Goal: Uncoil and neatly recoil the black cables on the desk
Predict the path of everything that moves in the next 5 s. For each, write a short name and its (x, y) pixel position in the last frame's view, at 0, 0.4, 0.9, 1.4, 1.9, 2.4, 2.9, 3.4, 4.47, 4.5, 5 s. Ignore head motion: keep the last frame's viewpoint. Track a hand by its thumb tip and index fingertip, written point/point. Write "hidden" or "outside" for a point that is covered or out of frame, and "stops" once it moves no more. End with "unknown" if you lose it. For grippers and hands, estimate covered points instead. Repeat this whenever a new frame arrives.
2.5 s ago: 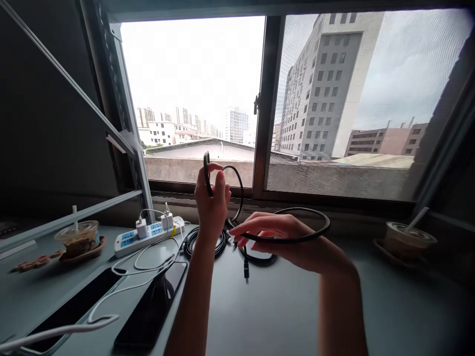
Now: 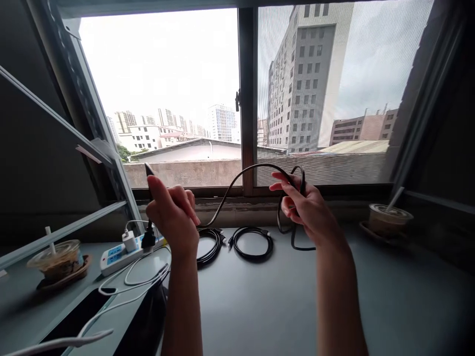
black HDMI cable: (256, 173) (275, 197) (268, 221) (251, 191) (278, 184) (272, 173) (255, 203) (272, 274) outside outside outside
left hand: (159, 176)/(192, 221) (267, 202)/(268, 237) (252, 206)/(243, 174) (230, 181)/(220, 211) (264, 203)/(273, 222) (248, 184)/(256, 199) (232, 185)/(233, 193) (243, 236)/(249, 262) outside outside (262, 338)/outside
right hand: (280, 181)/(270, 179) (259, 191)/(248, 191) (278, 197)/(264, 191) (270, 178)/(270, 193) (281, 188)/(310, 217) (285, 179)/(292, 196) (264, 191)/(274, 162) (272, 235)/(269, 231) outside outside (288, 348)/(275, 325)

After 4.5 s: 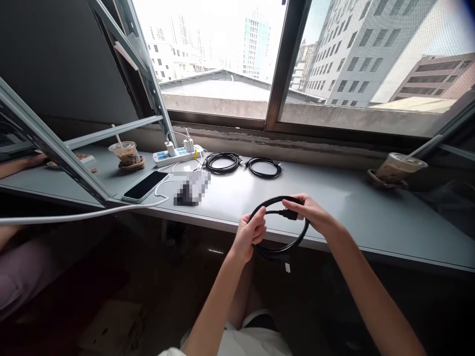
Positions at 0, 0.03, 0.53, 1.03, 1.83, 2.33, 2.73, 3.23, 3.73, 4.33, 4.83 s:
black HDMI cable: (279, 225) (280, 226) (274, 225) (260, 217) (260, 182) (262, 161) (263, 166) stops
left hand: (265, 208)/(251, 228) (264, 207)/(250, 228) (259, 193)/(247, 212) (251, 188)/(243, 193) (253, 183)/(249, 182) (253, 154)/(251, 157) (252, 163)/(248, 160) (253, 168)/(252, 167) (237, 195)/(231, 201) (236, 195)/(232, 198) (234, 194)/(233, 197)
right hand: (279, 204)/(290, 213) (279, 204)/(288, 213) (273, 199)/(268, 192) (265, 195)/(260, 192) (269, 165)/(266, 162) (273, 160)/(272, 153) (276, 161)/(276, 157) (283, 165)/(280, 164) (318, 198)/(321, 200) (316, 199)/(320, 201) (338, 207)/(332, 205)

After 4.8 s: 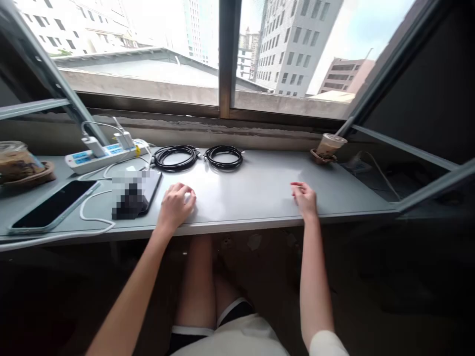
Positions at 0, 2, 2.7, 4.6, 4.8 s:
left hand: (193, 194)/(194, 197) (203, 196)/(194, 216) (223, 43)/(220, 97) (186, 141)/(180, 146) (180, 136)/(178, 144)
right hand: (292, 186)/(288, 186) (238, 188)/(238, 190) (210, 78)/(210, 91) (259, 61)/(260, 74) (265, 58)/(265, 75)

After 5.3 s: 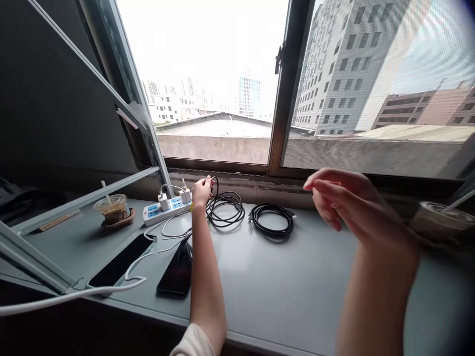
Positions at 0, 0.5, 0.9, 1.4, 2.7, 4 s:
black HDMI cable: (224, 207) (228, 213) (230, 214) (228, 213) (228, 205) (235, 201)
black cable with plugs: (225, 213) (225, 213) (225, 213) (228, 215) (228, 212) (231, 204)
left hand: (209, 176)/(214, 183) (243, 219)/(237, 215) (235, 208)/(226, 213) (234, 194)/(234, 200) (236, 171)/(239, 182) (218, 187)/(217, 192)
right hand: (311, 183)/(303, 193) (263, 200)/(263, 204) (269, 194)/(269, 199) (275, 189)/(277, 194) (215, 219)/(216, 202) (246, 199)/(243, 198)

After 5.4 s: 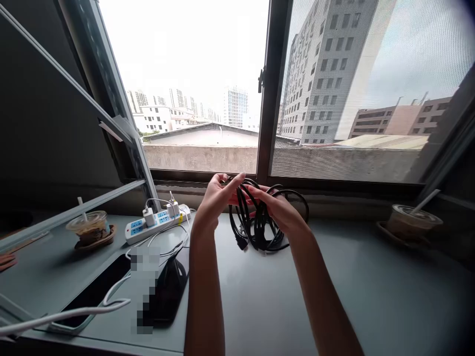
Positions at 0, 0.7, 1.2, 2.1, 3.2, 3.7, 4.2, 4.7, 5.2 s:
black HDMI cable: (266, 213) (252, 197) (262, 206) (291, 208) (299, 200) (319, 194) (304, 199) (327, 216) hidden
black cable with plugs: (251, 216) (227, 198) (225, 203) (237, 214) (233, 199) (247, 217) (244, 220) (219, 218) (220, 227)
left hand: (248, 175)/(232, 178) (205, 172)/(194, 166) (214, 173)/(192, 158) (239, 194)/(224, 156) (220, 167)/(209, 150) (256, 205)/(245, 181) (250, 198)/(244, 205) (202, 207)/(207, 210) (219, 292)/(221, 294)
right hand: (249, 189)/(239, 187) (258, 176)/(249, 194) (275, 175)/(272, 175) (265, 176)/(264, 182) (278, 179)/(267, 180) (263, 187)/(260, 186) (254, 187)/(255, 188) (278, 211)/(280, 216) unknown

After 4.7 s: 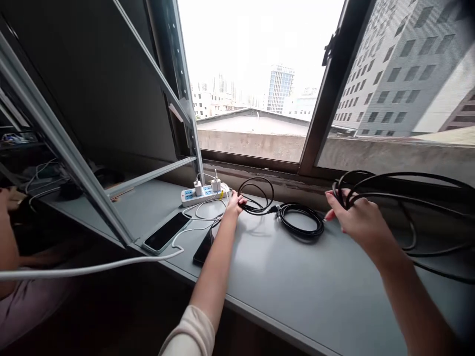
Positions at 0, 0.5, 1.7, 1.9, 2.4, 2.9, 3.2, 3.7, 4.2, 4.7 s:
black HDMI cable: (397, 213) hidden (367, 238) (367, 240) (381, 246) (346, 302) (364, 307) (357, 285) (352, 277) (353, 277)
left hand: (242, 184)/(245, 188) (257, 256)/(258, 258) (189, 225)/(166, 226) (183, 230)/(149, 223) (259, 302)/(273, 294) (247, 278)/(249, 281) (170, 249)/(149, 233) (177, 240)/(159, 227) (187, 227)/(164, 223) (188, 225)/(168, 218)

